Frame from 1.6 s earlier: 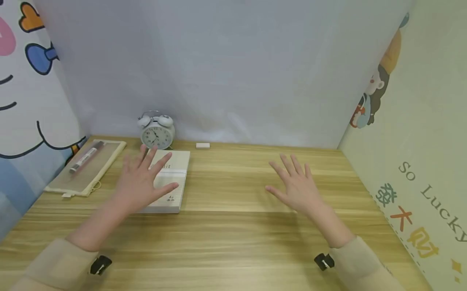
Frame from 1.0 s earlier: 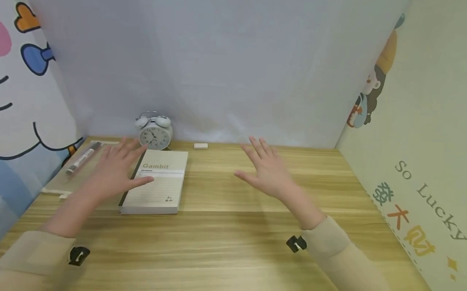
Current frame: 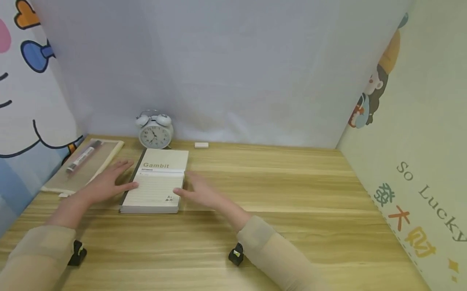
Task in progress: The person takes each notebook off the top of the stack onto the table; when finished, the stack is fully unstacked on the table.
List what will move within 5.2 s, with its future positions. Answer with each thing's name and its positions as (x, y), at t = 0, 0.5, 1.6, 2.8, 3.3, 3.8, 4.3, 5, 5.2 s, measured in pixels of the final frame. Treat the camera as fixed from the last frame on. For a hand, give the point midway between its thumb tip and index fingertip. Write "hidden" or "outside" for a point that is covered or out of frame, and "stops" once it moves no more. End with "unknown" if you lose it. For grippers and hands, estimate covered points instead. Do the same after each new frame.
cream Gambit notebook: (157, 177) (157, 177) (163, 174) (209, 167) (216, 177) (213, 182) (212, 184) stops
left hand: (139, 171) (140, 173) (143, 164) (187, 168) (195, 179) (194, 185) (194, 185) (163, 171) (155, 169)
right hand: (180, 176) (177, 181) (186, 177) (225, 169) (230, 178) (228, 183) (226, 182) (203, 175) (196, 175)

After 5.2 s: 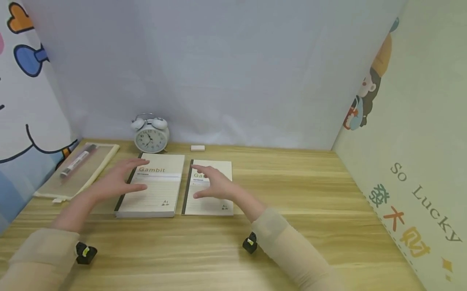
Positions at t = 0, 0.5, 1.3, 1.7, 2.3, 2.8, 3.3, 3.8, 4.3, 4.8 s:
cream Gambit notebook: (153, 183) (153, 183) (153, 181) (154, 180) (168, 167) (187, 155) (212, 152) (241, 158) (262, 172) (264, 182)
left hand: (151, 172) (136, 174) (137, 178) (138, 179) (147, 169) (162, 158) (188, 155) (218, 159) (240, 171) (244, 180)
right hand: (193, 177) (176, 184) (175, 183) (176, 182) (187, 166) (208, 156) (233, 154) (258, 159) (274, 171) (276, 182)

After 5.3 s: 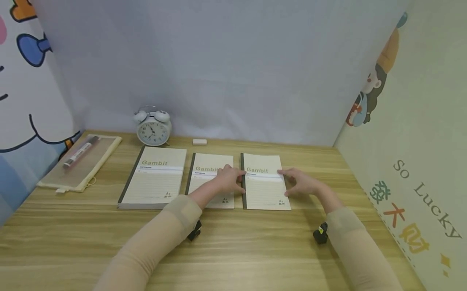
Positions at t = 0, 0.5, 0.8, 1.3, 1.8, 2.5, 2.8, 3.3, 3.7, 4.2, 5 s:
cream Gambit notebook: (155, 175) (155, 175) (155, 175) (155, 175) (155, 175) (155, 175) (155, 175) (155, 175) (156, 173) (156, 172) (166, 168)
left hand: (243, 179) (243, 178) (239, 172) (222, 161) (189, 156) (146, 160) (137, 165) (136, 172) (138, 174) (139, 171) (144, 162)
right hand: (275, 180) (276, 177) (273, 168) (254, 156) (225, 151) (190, 159) (182, 167) (174, 181) (176, 182) (176, 183) (184, 173)

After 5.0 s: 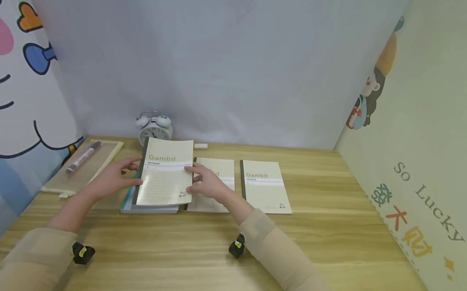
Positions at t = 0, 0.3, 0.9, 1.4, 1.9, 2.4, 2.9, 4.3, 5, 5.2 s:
cream Gambit notebook: (166, 171) (173, 163) (193, 149) (221, 139) (258, 134) (289, 147) (309, 167) (311, 186) stops
left hand: (146, 167) (153, 160) (172, 146) (197, 138) (232, 133) (263, 146) (282, 169) (288, 189) (288, 186) (287, 185)
right hand: (185, 177) (193, 169) (214, 153) (241, 143) (275, 136) (302, 145) (319, 163) (321, 184) (316, 181) (316, 175)

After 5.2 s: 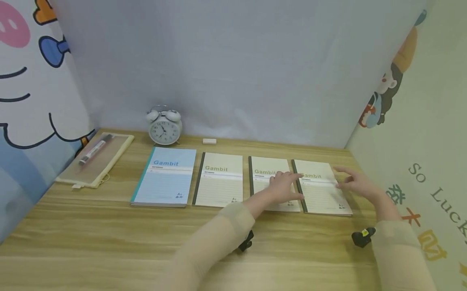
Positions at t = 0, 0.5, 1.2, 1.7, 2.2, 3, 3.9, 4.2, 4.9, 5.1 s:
left hand: (296, 183) (287, 178) (249, 167) (206, 165) (172, 164) (151, 165) (154, 167) (155, 164) (152, 151) (152, 150)
right hand: (326, 174) (315, 153) (274, 144) (238, 148) (207, 165) (184, 178) (186, 178) (187, 179) (192, 167) (194, 164)

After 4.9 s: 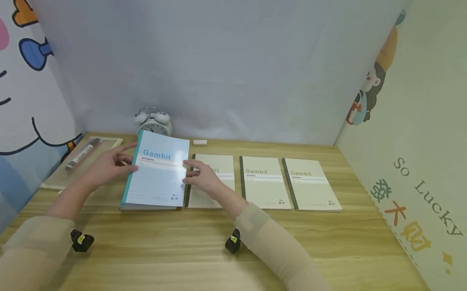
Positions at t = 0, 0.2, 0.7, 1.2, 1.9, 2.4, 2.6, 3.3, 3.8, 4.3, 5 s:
blue Gambit notebook: (157, 169) (158, 169) (154, 183) (147, 208) (137, 244) (135, 251) stops
left hand: (142, 153) (142, 153) (139, 168) (138, 186) (128, 221) (123, 231) (123, 230) (131, 191) (141, 169) stops
right hand: (183, 169) (185, 165) (181, 171) (177, 196) (168, 229) (164, 235) (164, 233) (169, 203) (180, 177) stops

